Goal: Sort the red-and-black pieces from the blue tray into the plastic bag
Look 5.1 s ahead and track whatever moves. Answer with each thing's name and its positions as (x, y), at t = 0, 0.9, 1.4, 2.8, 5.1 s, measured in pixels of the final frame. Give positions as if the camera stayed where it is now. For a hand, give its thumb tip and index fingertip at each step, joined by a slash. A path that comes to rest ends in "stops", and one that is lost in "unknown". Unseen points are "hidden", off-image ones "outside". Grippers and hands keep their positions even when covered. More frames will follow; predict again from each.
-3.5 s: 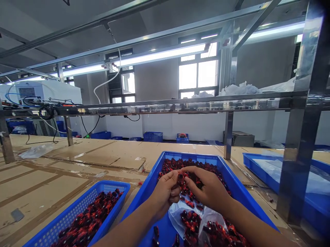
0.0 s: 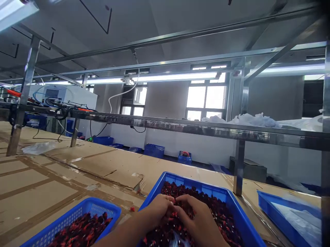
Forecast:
right hand: (179, 207)/(176, 202) (183, 208)/(178, 199) (183, 205)/(183, 198) (175, 208)/(177, 220) unknown

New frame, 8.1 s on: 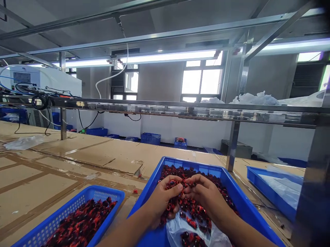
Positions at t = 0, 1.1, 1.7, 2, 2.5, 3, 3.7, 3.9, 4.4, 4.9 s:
handful of red-and-black pieces: (173, 201) (171, 206) (172, 202) (173, 207) (172, 215) (172, 216) (173, 208) (174, 205) (174, 214) (175, 216)
small bunch of red-and-black pieces: hidden (188, 192) (192, 193) (194, 194) (198, 195) (201, 201) (200, 201) stops
left hand: (183, 183)/(181, 181) (179, 188)/(180, 187) (180, 185)/(182, 190) (183, 191)/(185, 193) (185, 198)/(189, 197) (185, 201)/(190, 199) (182, 186)/(186, 197) (181, 182)/(187, 189) (185, 192)/(188, 199) (184, 199)/(191, 197)
right hand: (193, 190)/(190, 184) (184, 194)/(186, 192) (184, 191)/(183, 186) (189, 186)/(186, 187) (196, 188)/(193, 188) (194, 182)/(195, 190) (180, 195)/(182, 204) (184, 189)/(188, 202) (196, 199)/(194, 197) (195, 197)/(194, 199)

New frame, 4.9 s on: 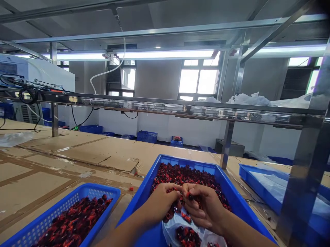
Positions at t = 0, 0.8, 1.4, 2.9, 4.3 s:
left hand: (180, 195)/(187, 193) (182, 194)/(183, 203) (183, 193)/(183, 202) (181, 181)/(182, 213) (180, 194)/(182, 209)
right hand: (191, 193)/(189, 195) (185, 185)/(188, 204) (183, 181)/(189, 207) (179, 219)/(179, 193) (183, 199)/(180, 189)

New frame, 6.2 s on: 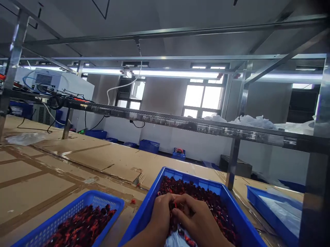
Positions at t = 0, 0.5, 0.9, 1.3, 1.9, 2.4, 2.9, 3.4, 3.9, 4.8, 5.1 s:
handful of red-and-black pieces: hidden (170, 210) (171, 211) (171, 210) (175, 216) (175, 219) (178, 228) (176, 219) (182, 211) hidden hidden
small bunch of red-and-black pieces: hidden hidden hidden hidden hidden (193, 224) (191, 209) (193, 203) (198, 208) (200, 205) (194, 206)
right hand: (176, 211)/(174, 206) (180, 206)/(175, 201) (186, 205)/(182, 209) (172, 218)/(175, 216) (183, 205)/(186, 224) (184, 205)/(189, 226) (185, 199)/(196, 217) (187, 196)/(199, 209) (188, 197)/(204, 216) (197, 187)/(185, 194) (190, 188)/(194, 204)

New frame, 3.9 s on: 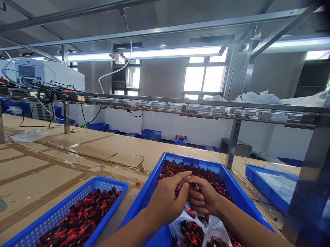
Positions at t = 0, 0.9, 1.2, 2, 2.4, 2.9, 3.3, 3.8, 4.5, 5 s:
handful of red-and-black pieces: (178, 190) hidden hidden hidden hidden hidden hidden hidden (171, 197) (170, 198)
small bunch of red-and-black pieces: (194, 186) (195, 184) (190, 184) hidden hidden hidden (197, 178) (197, 185) hidden hidden
left hand: (187, 185)/(192, 173) (190, 186)/(196, 172) (187, 184)/(189, 170) (178, 192)/(173, 164) (181, 188)/(178, 168) (179, 189)/(178, 167) (181, 188)/(181, 172) (181, 185)/(183, 196) (172, 173)/(180, 184) (174, 169)/(177, 188)
right hand: (185, 177)/(199, 192) (193, 167)/(181, 175) (186, 169)/(190, 183) (181, 192)/(173, 189) (183, 181)/(179, 187) (181, 176)/(190, 187) (193, 170)/(192, 176) (191, 166)/(191, 173) (174, 184)/(170, 186) (178, 192)/(169, 185)

